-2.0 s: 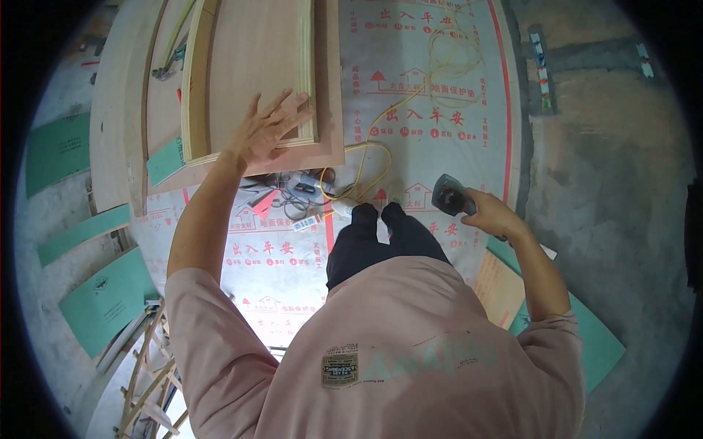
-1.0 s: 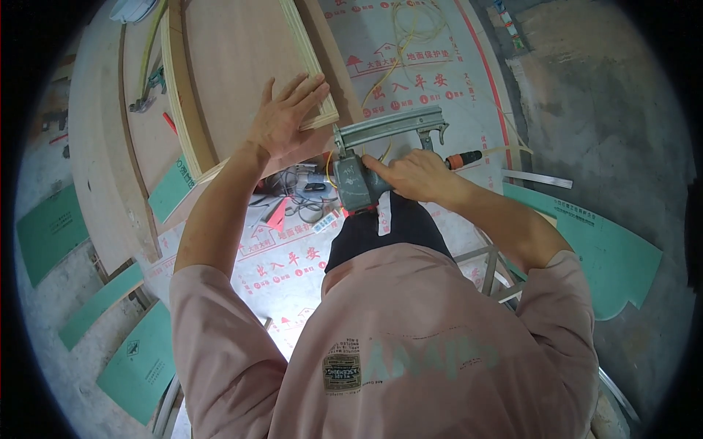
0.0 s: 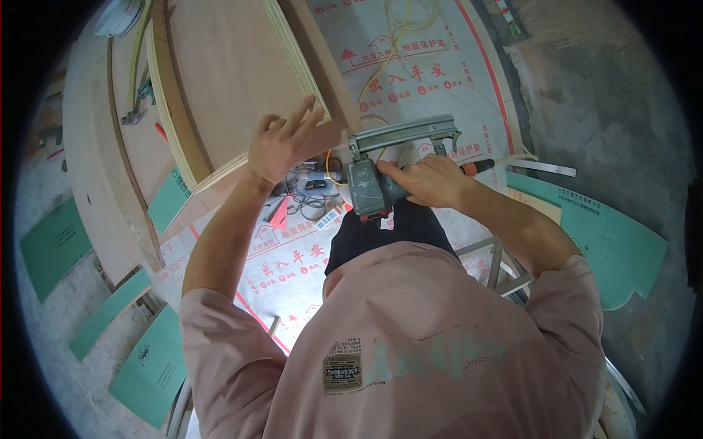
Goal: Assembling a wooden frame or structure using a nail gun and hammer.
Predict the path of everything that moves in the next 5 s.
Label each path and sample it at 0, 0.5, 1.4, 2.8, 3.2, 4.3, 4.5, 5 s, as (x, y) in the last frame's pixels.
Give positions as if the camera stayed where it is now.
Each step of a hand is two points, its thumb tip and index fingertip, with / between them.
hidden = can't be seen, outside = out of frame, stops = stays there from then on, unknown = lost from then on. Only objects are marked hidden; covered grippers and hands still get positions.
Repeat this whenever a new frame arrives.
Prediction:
gray pneumatic nail gun: (395, 162) (424, 123) (344, 38) (415, 157) (392, 162) (386, 153) (387, 161) (414, 174)
left hand: (301, 138)/(322, 110) (315, 141)/(327, 112) (330, 139)/(334, 114) (303, 140)/(315, 105) (310, 130)/(328, 84) (319, 126)/(332, 86) (315, 127)/(329, 84) (309, 134)/(330, 110)
right hand: (412, 195)/(384, 165) (432, 159)/(431, 116) (363, 86)/(353, 29) (430, 190)/(404, 148) (408, 183)/(377, 161) (400, 171)/(380, 157) (403, 177)/(384, 165) (430, 201)/(402, 169)

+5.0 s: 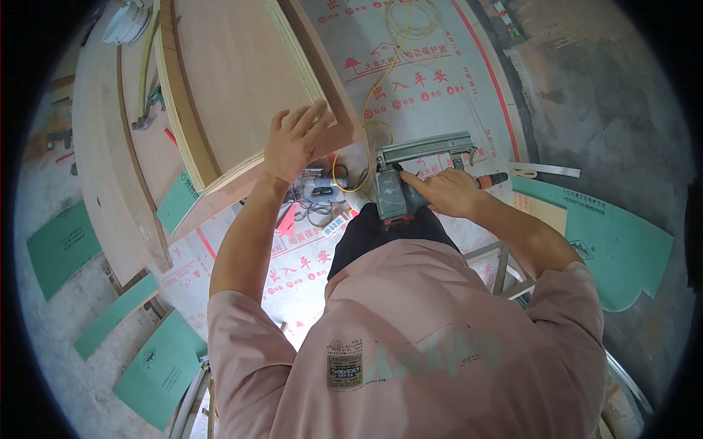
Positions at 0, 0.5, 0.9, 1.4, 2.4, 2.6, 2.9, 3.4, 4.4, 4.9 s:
gray pneumatic nail gun: (415, 176) (405, 172) (404, 168) (408, 169) (390, 160) (390, 162) (389, 159) stops
left hand: (313, 138)/(332, 115) (327, 125)/(335, 115) (327, 129)/(331, 122) (319, 78)/(294, 87) (328, 75)/(309, 72) (330, 73)/(311, 70) (331, 72)/(310, 70) (329, 74)/(309, 74) (324, 72)/(302, 72) (323, 72)/(303, 73)
right hand: (432, 202)/(404, 172) (423, 195)/(395, 173) (421, 193)/(393, 170) (422, 199)/(398, 167) (405, 179)/(376, 163) (405, 179)/(377, 161) (405, 174)/(379, 160) (406, 174)/(381, 160) (405, 170)/(386, 159) (403, 169)/(380, 157)

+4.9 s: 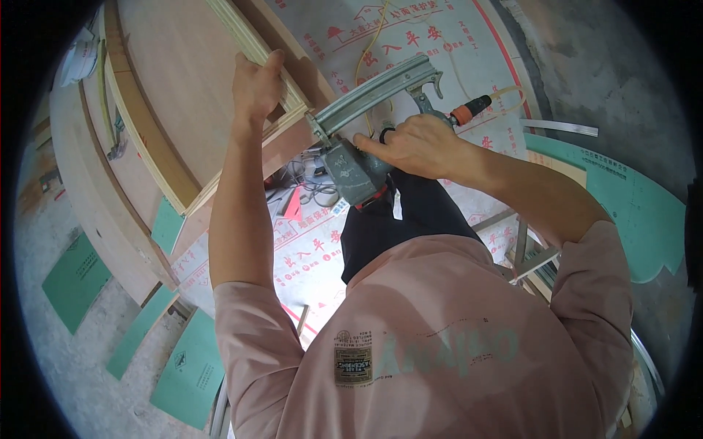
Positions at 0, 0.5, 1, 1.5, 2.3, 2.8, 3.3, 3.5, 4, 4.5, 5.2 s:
left hand: (278, 53)/(260, 59) (280, 55)/(260, 57) (276, 52)/(261, 56) (279, 53)/(260, 55) (280, 53)/(261, 51) (280, 53)/(259, 54) (282, 52)/(267, 53) (278, 52)/(271, 50) (280, 51)/(261, 53) stops

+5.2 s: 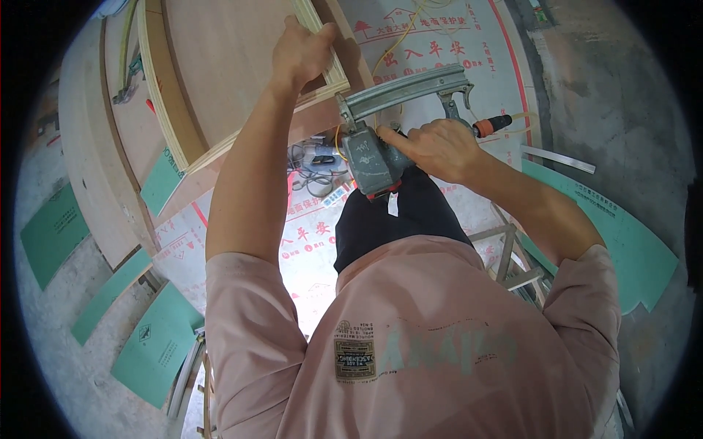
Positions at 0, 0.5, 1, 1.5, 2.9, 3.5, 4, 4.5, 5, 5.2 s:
gray pneumatic nail gun: (398, 127) (415, 140) (485, 173) (460, 173) (397, 116) (394, 117) (418, 131) (441, 167) (380, 220) (367, 232)
left hand: (335, 31)/(303, 25) (335, 24)/(306, 19) (373, 91)/(322, 42) (330, 83)/(286, 52) (285, 126)/(269, 101) (282, 134)/(268, 101) (282, 132)/(266, 95) (218, 152)/(194, 139) (221, 150)/(220, 132) (215, 152)/(210, 122)
right hand: (416, 146)/(385, 128) (436, 164)/(405, 138) (493, 201)/(489, 167) (471, 202)/(460, 167) (421, 138)/(389, 114) (417, 134)/(391, 117) (440, 157)/(414, 132) (455, 195)/(445, 164) (388, 250)/(384, 220) (375, 261)/(367, 233)

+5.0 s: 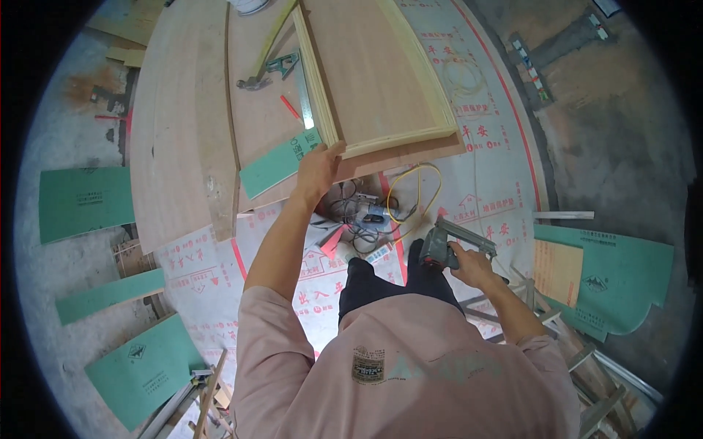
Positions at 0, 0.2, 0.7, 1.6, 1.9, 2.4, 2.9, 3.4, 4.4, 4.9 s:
gray pneumatic nail gun: (448, 244) (440, 251) (420, 244) (380, 191) stops
left hand: (338, 160)/(343, 145) (331, 160)/(335, 135) (328, 165)/(334, 139) (334, 163)/(345, 139) (338, 150)/(345, 139) (337, 171)/(329, 155) (329, 157)/(346, 127) (327, 155)/(341, 131) stops
right hand: (454, 269)/(451, 243) (445, 277)/(439, 252) (427, 270)/(419, 241) (394, 206)/(378, 189) (393, 203)/(373, 187) (392, 203)/(376, 186) (399, 201)/(380, 186) (396, 203)/(378, 187) stops

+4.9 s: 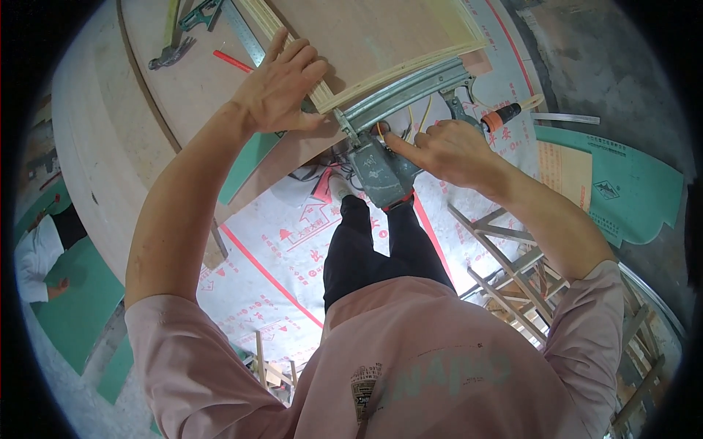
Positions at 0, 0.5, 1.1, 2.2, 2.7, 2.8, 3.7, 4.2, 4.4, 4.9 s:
gray pneumatic nail gun: (398, 134) (398, 134) (415, 164) (440, 223) (434, 225) (425, 229) (327, 186) (320, 179) stops
left hand: (319, 115)/(319, 70) (319, 114)/(320, 69) (318, 107)/(319, 68) (293, 97)/(309, 66) (308, 103)/(319, 67) (316, 106)/(322, 68) (316, 100)/(320, 67) (309, 96)/(316, 65) (307, 95)/(316, 64) (298, 99)/(314, 65)
right hand: (424, 152)/(390, 132) (424, 152)/(391, 133) (439, 182)/(409, 161) (442, 251)/(448, 220) (429, 249)/(442, 231) (418, 251)/(432, 237) (331, 189)/(329, 184) (319, 183)/(318, 170) stops

